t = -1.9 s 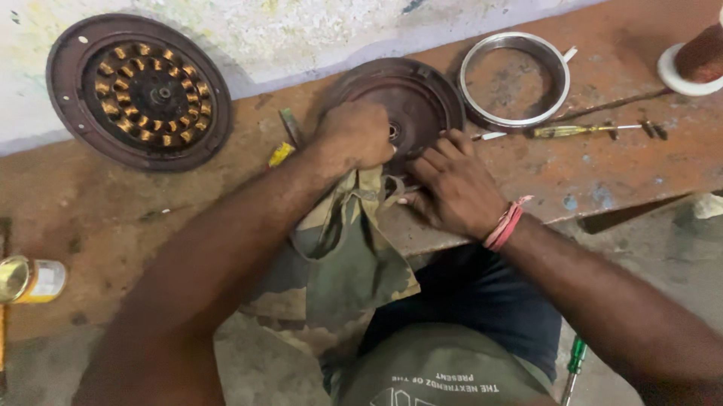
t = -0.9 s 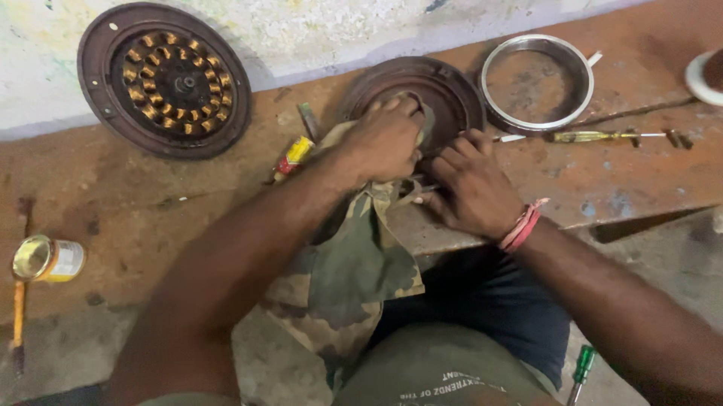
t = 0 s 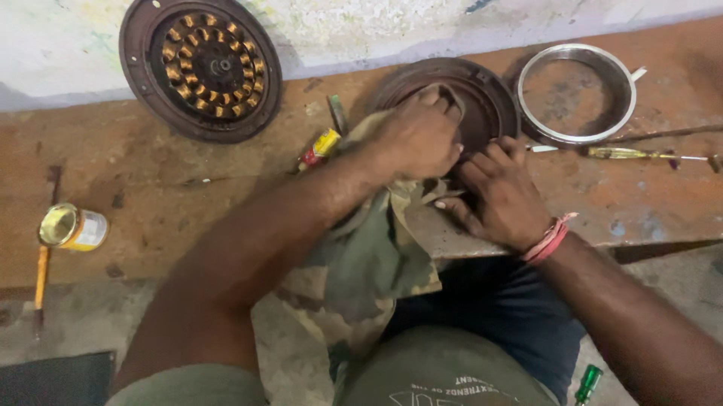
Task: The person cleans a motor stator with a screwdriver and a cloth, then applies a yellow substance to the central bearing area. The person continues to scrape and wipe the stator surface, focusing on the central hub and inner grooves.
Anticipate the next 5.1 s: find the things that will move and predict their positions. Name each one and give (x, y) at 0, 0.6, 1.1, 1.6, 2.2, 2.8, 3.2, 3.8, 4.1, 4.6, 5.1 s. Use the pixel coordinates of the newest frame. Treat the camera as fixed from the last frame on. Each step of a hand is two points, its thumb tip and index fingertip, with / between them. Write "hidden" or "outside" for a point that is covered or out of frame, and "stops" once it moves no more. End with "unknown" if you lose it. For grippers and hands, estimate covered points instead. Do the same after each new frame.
camouflage cloth: (371, 257) (371, 258) (362, 253) (360, 250) (373, 246) (384, 243) (389, 257) (388, 258) (391, 253) (388, 258) (379, 251)
left hand: (454, 150)/(444, 122) (441, 171)/(433, 166) (406, 154)/(394, 137) (403, 162)/(380, 163) (438, 159)/(428, 166) (411, 160)/(406, 148) (453, 173)/(445, 171) (425, 168)/(417, 159) (463, 164)/(454, 165) (422, 165)/(410, 149) (398, 157)/(395, 147)
right hand: (444, 206)/(459, 176) (454, 200)/(465, 177) (450, 202)/(463, 177) (444, 202)/(465, 179) (445, 203)/(460, 175) (448, 204)/(465, 177) (458, 204)/(469, 175) (459, 202)/(474, 170) (475, 191)/(480, 167) (453, 200)/(484, 179) (453, 208)/(476, 176)

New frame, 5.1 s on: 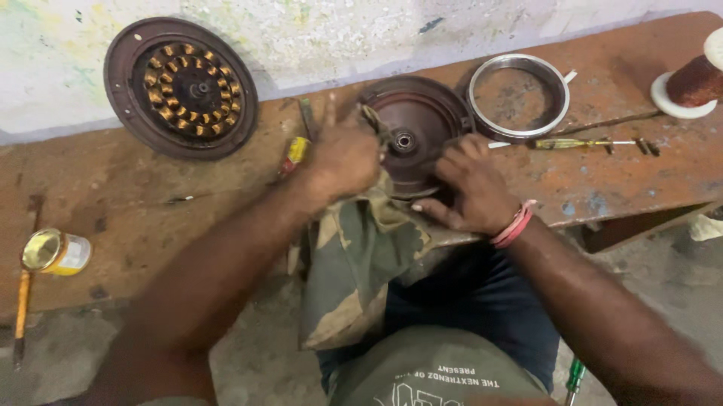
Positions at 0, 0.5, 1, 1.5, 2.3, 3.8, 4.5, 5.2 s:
camouflage cloth: (356, 254) (362, 266) (365, 259) (369, 248) (382, 239) (377, 243) (376, 231) (384, 240)
round maroon motor housing cover: (406, 138) (402, 135) (404, 133) (413, 131) (407, 120) (409, 125) (410, 138) (405, 123)
left hand: (367, 165)/(364, 156) (417, 182)/(405, 183) (428, 177)/(423, 176) (408, 128)/(394, 116) (420, 146)/(417, 141) (408, 170)/(414, 157) (394, 112)/(389, 109) (420, 163)/(422, 150)
right hand: (417, 206)/(434, 175) (423, 203)/(443, 172) (425, 202)/(447, 168) (421, 203)/(438, 174) (426, 202)/(437, 181) (423, 204)/(441, 182) (429, 200)/(444, 178) (440, 198)/(453, 121)

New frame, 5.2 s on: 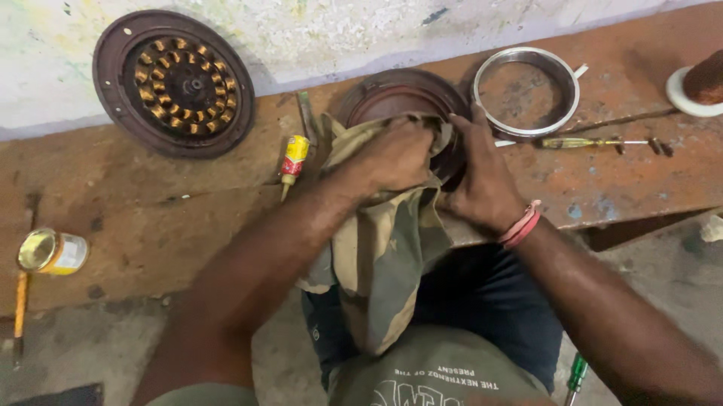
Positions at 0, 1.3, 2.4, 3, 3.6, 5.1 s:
camouflage cloth: (384, 237) (383, 231) (434, 228) (438, 230) (445, 227) (433, 227)
round maroon motor housing cover: (407, 118) (437, 151) (395, 134) (405, 125) (401, 132) (404, 122)
left hand: (421, 160)/(423, 147) (372, 116)/(398, 86) (341, 102)/(333, 107) (354, 93)/(352, 88) (356, 95)/(339, 96) (355, 88)/(348, 90)
right hand: (440, 195)/(455, 117) (436, 187)/(476, 102) (417, 119)/(440, 60) (386, 181)/(363, 163) (379, 138)/(381, 117) (402, 135)/(401, 123)

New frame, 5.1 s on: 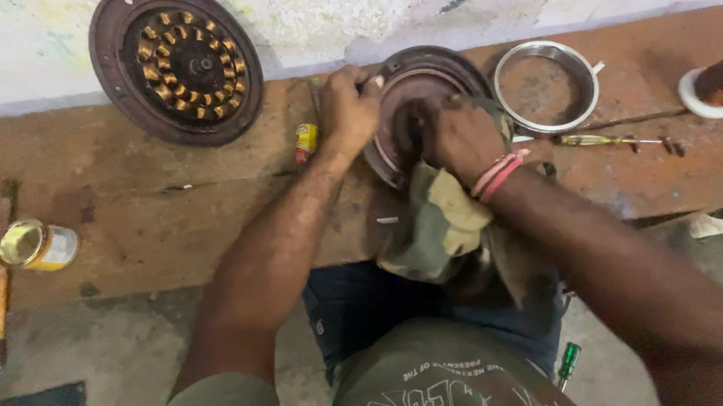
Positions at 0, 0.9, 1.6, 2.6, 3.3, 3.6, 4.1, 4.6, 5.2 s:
camouflage cloth: (458, 226) (461, 228) (485, 242) (274, 240) (217, 212) stops
green-handled screwdriver: (567, 367) (567, 367) (567, 367) (567, 367) (680, 345) outside (609, 191) (558, 134) (483, 124)
left hand: (377, 77)/(368, 80) (386, 93)/(363, 83) (492, 265)/(517, 156) (300, 178)/(266, 106) (309, 151)/(298, 111) (435, 125)/(444, 112) (453, 102)/(452, 128) (357, 65)/(351, 37) (374, 106)/(373, 63)
right hand: (425, 130)/(423, 117) (435, 127)/(435, 120) (515, 171)/(504, 146) (631, 317)/(651, 336) (568, 285)/(569, 285) (677, 170)/(682, 155) (564, 164)/(597, 136) (513, 135)/(527, 115) (469, 147)/(471, 128)

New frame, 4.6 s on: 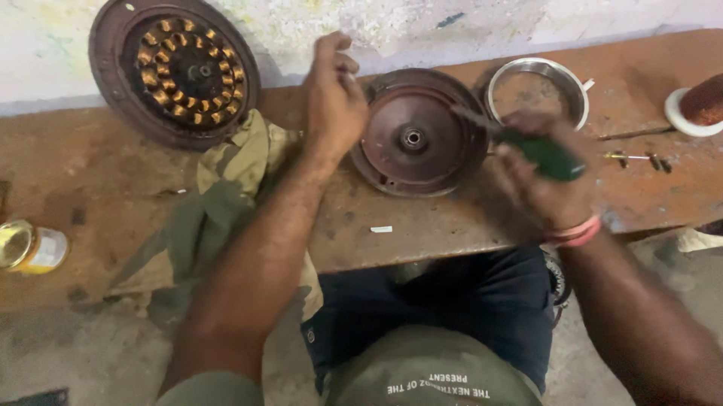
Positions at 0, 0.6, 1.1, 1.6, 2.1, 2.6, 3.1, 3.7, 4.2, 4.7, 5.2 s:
green-handled screwdriver: (529, 147) (469, 138) (495, 135) (467, 130) (510, 134) (547, 115) (508, 118) (511, 126) (499, 117) (487, 122) (485, 120)
left hand: (356, 76)/(351, 50) (371, 116)/(371, 75) (373, 113)/(373, 75) (372, 111)/(370, 73) (374, 110)/(372, 81) (380, 102)/(379, 70) (386, 100)/(389, 67) (380, 103)/(384, 67) stops
right hand: (503, 148)/(516, 130) (462, 158)/(464, 140) (473, 150)/(473, 131) (467, 148)/(467, 125) (475, 148)/(474, 125) (480, 125)/(478, 107) (462, 145)/(468, 125) (460, 141)/(463, 121) stops

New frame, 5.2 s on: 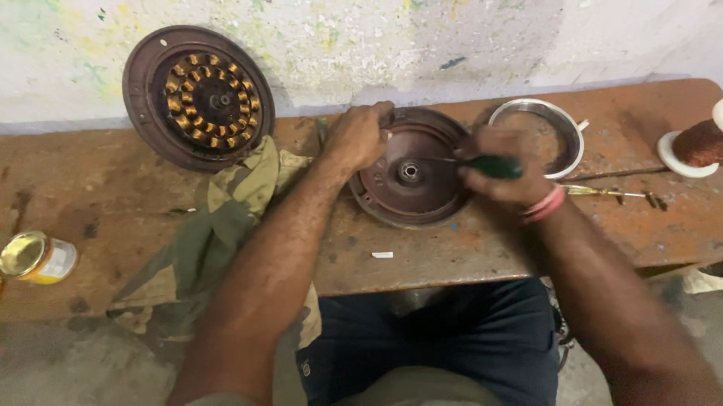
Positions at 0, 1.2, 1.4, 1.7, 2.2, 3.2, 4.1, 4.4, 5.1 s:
green-handled screwdriver: (480, 165) (354, 64) (360, 103) (364, 107) (357, 107) (356, 98) (381, 110) (360, 106) (379, 113)
left hand: (388, 135)/(389, 104) (382, 99)/(374, 93) (387, 100)/(383, 102) (385, 112)/(380, 114) (373, 118)/(369, 102) (385, 114)/(379, 105) (395, 124)/(388, 111) (377, 119)/(369, 105) (395, 120)/(387, 107)
right hand: (464, 173)/(466, 157) (437, 119)/(442, 107) (437, 124)/(439, 111) (439, 129)/(442, 109) (441, 132)/(442, 111) (440, 133)/(441, 112) (453, 149)/(457, 125) (443, 108)/(451, 86) (446, 116)/(453, 113)

